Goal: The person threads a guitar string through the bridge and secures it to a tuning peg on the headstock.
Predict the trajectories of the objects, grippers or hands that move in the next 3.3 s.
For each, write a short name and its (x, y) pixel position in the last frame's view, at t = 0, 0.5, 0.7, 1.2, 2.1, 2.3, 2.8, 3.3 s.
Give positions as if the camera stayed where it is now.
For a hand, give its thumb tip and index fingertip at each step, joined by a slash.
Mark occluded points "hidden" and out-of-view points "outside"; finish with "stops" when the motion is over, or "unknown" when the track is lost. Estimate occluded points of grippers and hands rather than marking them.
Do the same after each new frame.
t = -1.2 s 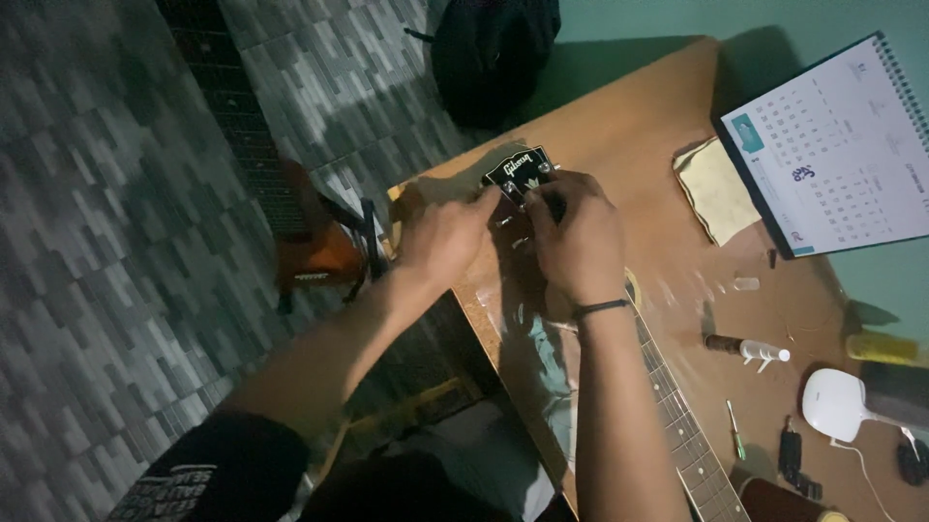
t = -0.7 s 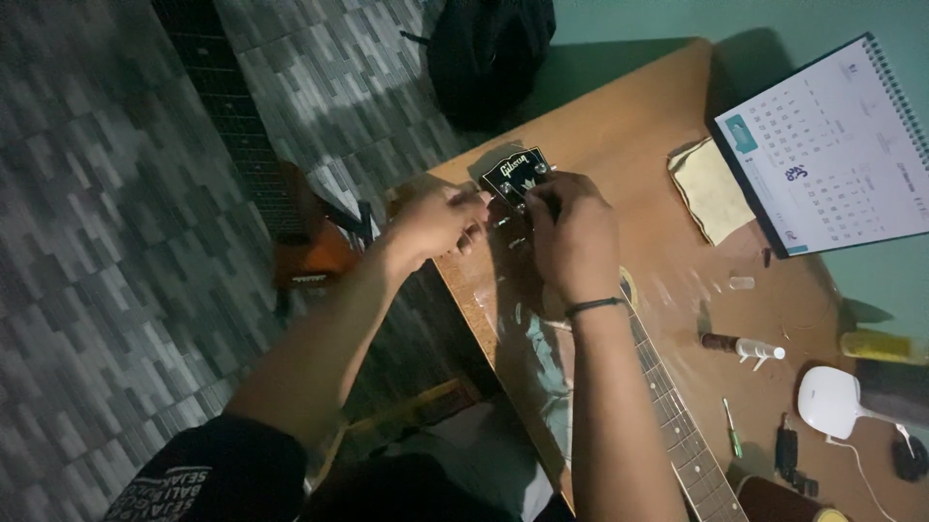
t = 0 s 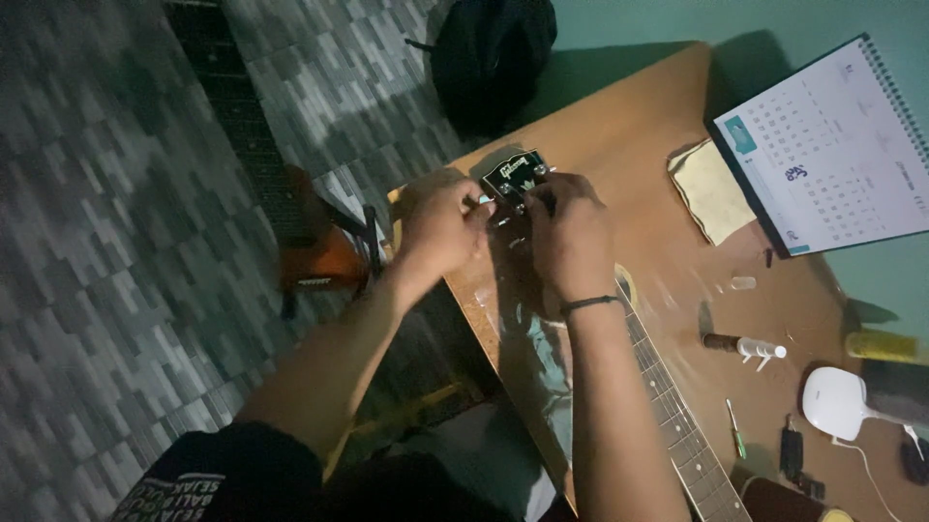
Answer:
thin metal guitar string: (523, 207) (522, 206) (519, 203) (509, 202) (518, 197) (518, 197) (516, 194) (508, 191)
left hand: (491, 201)/(487, 198) (484, 212)/(486, 214) (479, 203)/(483, 213) (492, 210)/(482, 188) (501, 199)/(503, 186) (496, 199)/(499, 192) (489, 192)/(494, 184) (490, 199)/(491, 188)

